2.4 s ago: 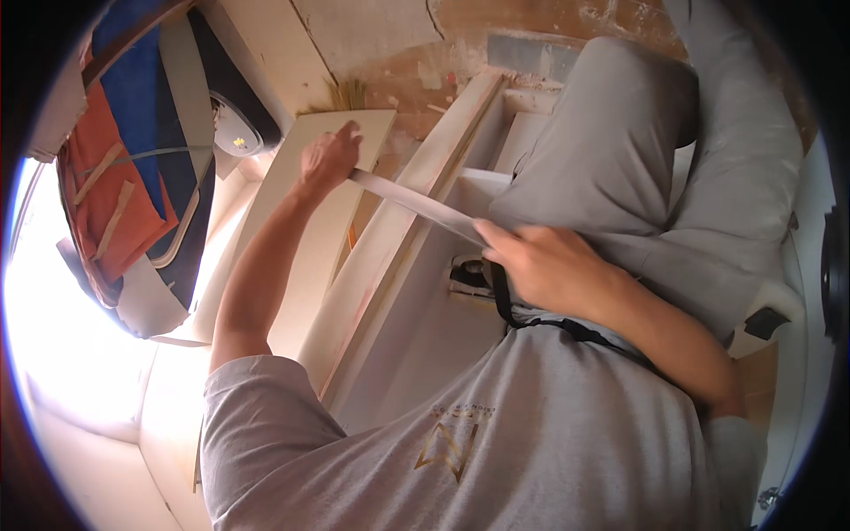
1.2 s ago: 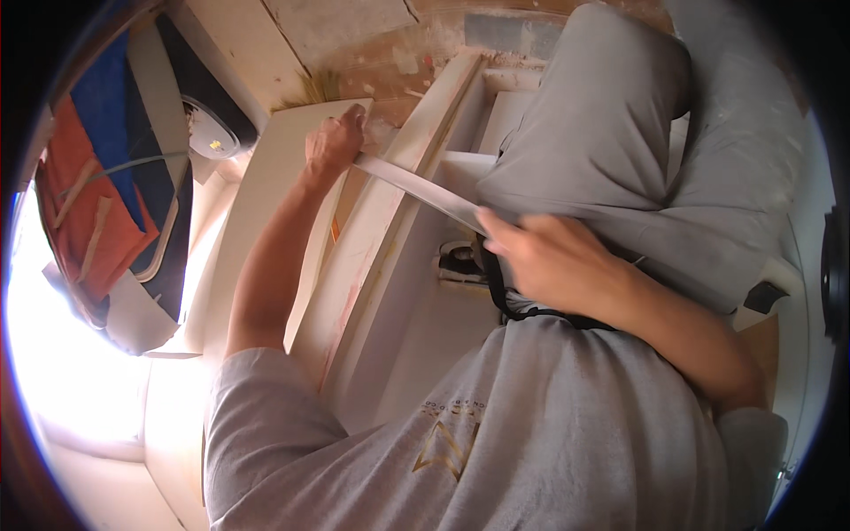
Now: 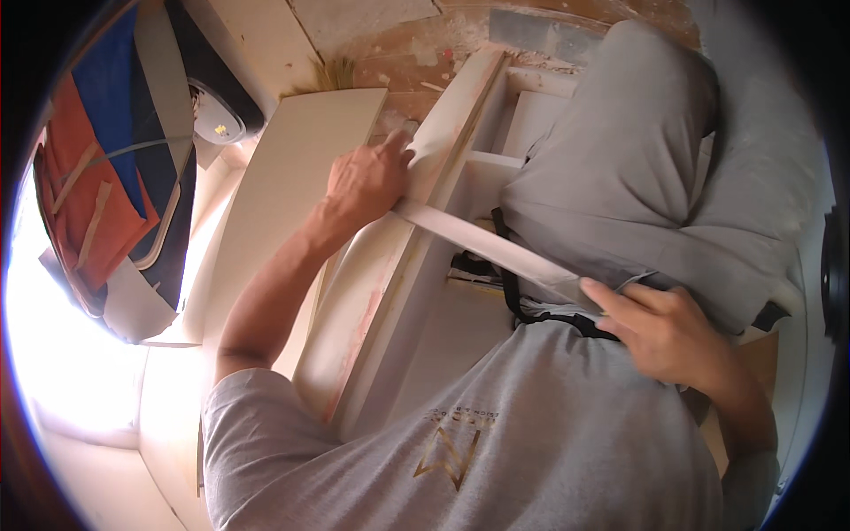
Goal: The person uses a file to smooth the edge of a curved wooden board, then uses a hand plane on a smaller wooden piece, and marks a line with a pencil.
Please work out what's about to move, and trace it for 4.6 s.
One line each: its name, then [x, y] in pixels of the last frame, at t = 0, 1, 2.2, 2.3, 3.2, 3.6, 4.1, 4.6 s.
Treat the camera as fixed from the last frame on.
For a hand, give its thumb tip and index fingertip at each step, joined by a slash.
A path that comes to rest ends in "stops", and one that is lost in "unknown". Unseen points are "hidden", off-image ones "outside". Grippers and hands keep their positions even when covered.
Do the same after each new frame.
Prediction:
flat metal file with black and yellow handle: [521, 262] [448, 199] [505, 43] [526, 31] [528, 17] hidden hidden hidden
left hand: [408, 152]/[407, 136] [357, 112]/[356, 112] [479, 193]/[482, 161] [502, 158]/[502, 131] [534, 89]/[523, 95] [534, 95]/[523, 99] [525, 100]/[517, 103] [538, 97]/[529, 96]
right hand: [607, 320]/[593, 278] [515, 243]/[496, 214] [537, 98]/[501, 57] [553, 81]/[523, 59] [544, 55]/[525, 29] unknown

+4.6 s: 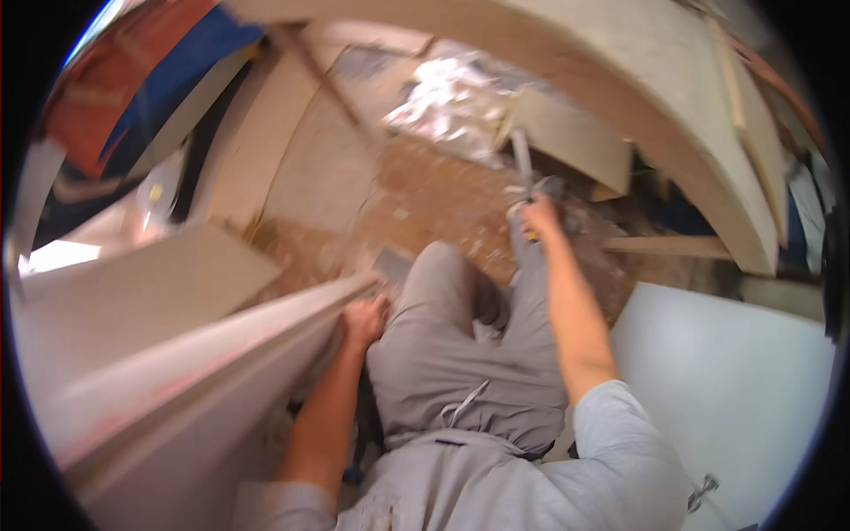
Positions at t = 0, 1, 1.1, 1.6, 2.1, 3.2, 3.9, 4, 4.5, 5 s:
flat metal file with black and yellow handle: [526, 181] [520, 159] [523, 153] [517, 149] [514, 141] [517, 146] stops
right hand: [524, 200]/[527, 194] [513, 156]/[514, 160] [517, 152]/[517, 156] [506, 143]/[508, 150] [499, 129]/[501, 132] [507, 133]/[506, 138] stops

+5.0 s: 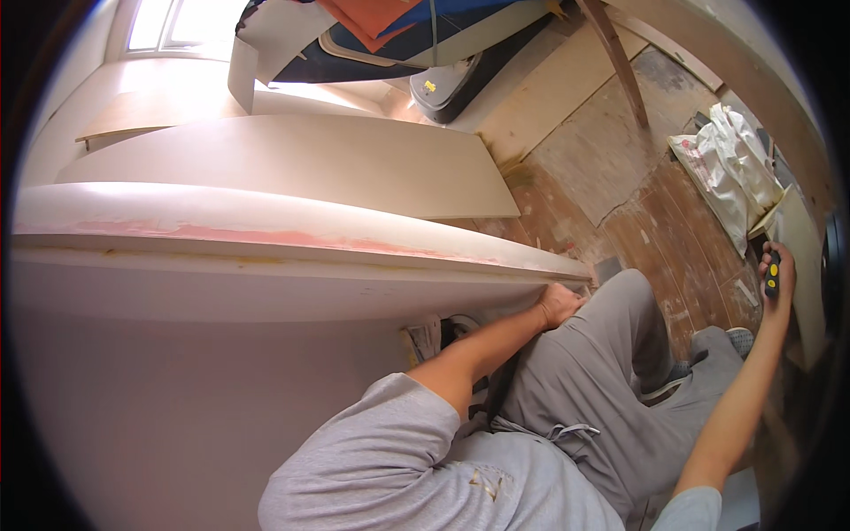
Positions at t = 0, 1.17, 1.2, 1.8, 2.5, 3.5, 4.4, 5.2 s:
flat metal file with black and yellow handle: [776, 252] [772, 271] [770, 274] [743, 303] [741, 297] [735, 295] [724, 289] [528, 335]
left hand: [585, 314]/[579, 303] [590, 298]/[587, 297] [588, 298]/[585, 298] [596, 297]/[594, 297] [599, 299]/[596, 299] [590, 297]/[590, 294] [591, 304]/[585, 296] [523, 221]/[515, 215]
right hand: [774, 236]/[770, 241] [772, 263]/[766, 260] [768, 270]/[762, 267] [738, 318]/[741, 292] [735, 312]/[741, 281] [727, 315]/[738, 280] [710, 313]/[729, 275] [553, 403]/[549, 360]

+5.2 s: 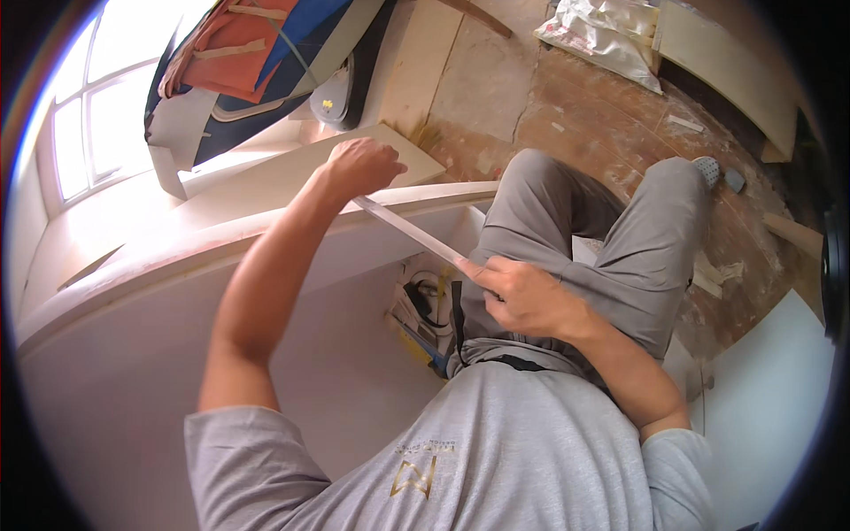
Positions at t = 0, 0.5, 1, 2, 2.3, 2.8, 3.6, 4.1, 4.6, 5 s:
flat metal file with black and yellow handle: [440, 248] [442, 274] [403, 228] [408, 230] [418, 251] [420, 252] [401, 238] [407, 252] [409, 263] [400, 236]
left hand: [395, 163]/[391, 163] [395, 185]/[388, 177] [376, 163]/[371, 166] [374, 160]/[376, 158] [387, 186]/[393, 184] [388, 191]/[397, 186] [376, 170]/[384, 167] [378, 188]/[392, 182] [376, 201]/[390, 197] [381, 171]/[388, 167]
right hand: [490, 295]/[460, 257] [497, 318]/[467, 278] [441, 252]/[420, 222] [449, 261]/[424, 228] [469, 288]/[441, 253] [476, 289]/[448, 256] [445, 269]/[424, 240] [463, 289]/[437, 251] [460, 300]/[437, 260] [446, 271]/[425, 241]

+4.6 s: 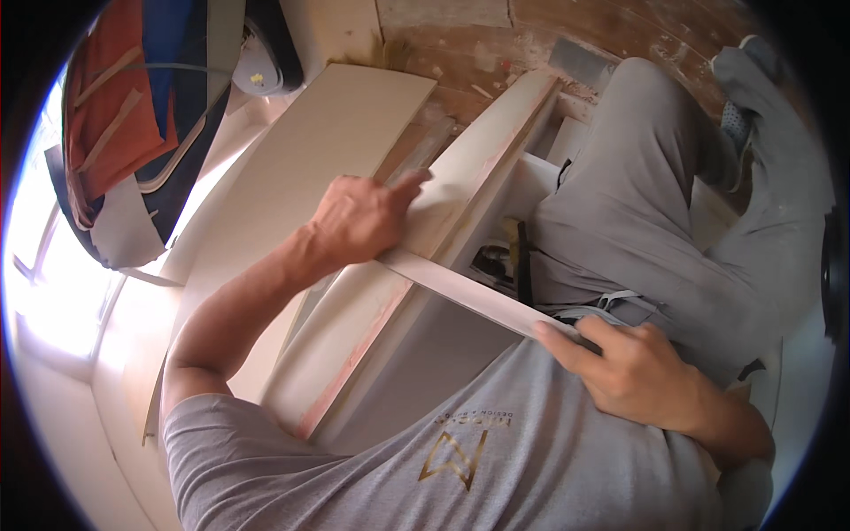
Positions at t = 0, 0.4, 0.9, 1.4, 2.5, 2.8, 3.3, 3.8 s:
flat metal file with black and yellow handle: [495, 305] [463, 263] [429, 206] [685, 49] [711, 30] [717, 53] [753, 159] hidden
left hand: [395, 204]/[410, 187] [378, 160]/[385, 148] [353, 131]/[355, 118] [443, 226]/[421, 175] [563, 215]/[531, 217] [576, 198]/[547, 207] [579, 180]/[556, 180] [556, 121]/[550, 108]
right hand: [586, 359]/[546, 322] [551, 309]/[510, 277] [498, 239]/[455, 210] [692, 72]/outside [711, 51]/outside [706, 69]/[697, 51] [754, 201]/[745, 161] unknown

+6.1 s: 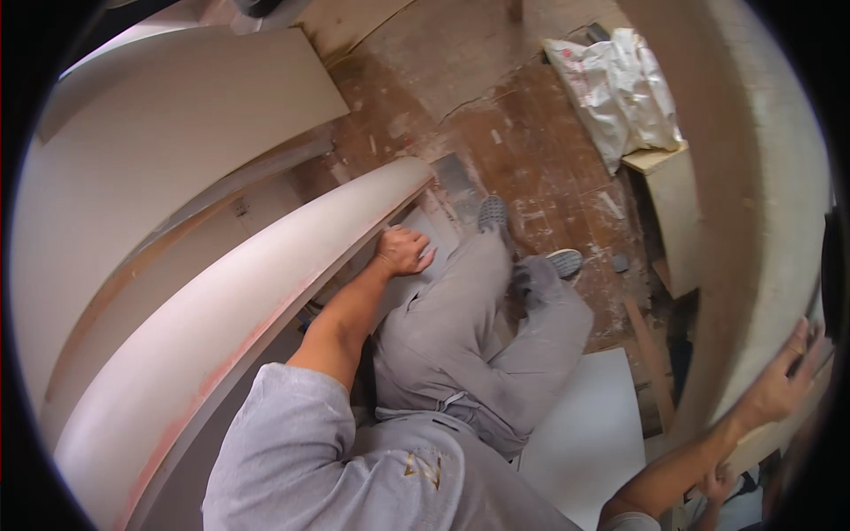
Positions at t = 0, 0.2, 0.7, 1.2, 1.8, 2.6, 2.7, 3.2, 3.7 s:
flat metal file with black and yellow handle: hidden [815, 248] [791, 219] [799, 228] [793, 188] [804, 221] stops
left hand: [435, 248]/[422, 244] [441, 247]/[425, 243] [591, 283]/[585, 274] [404, 330]/[404, 325] [161, 446]/[158, 408] [323, 341]/[316, 327] [357, 308]/[348, 295] [371, 48]/[371, 43] [363, 141]/[369, 121]

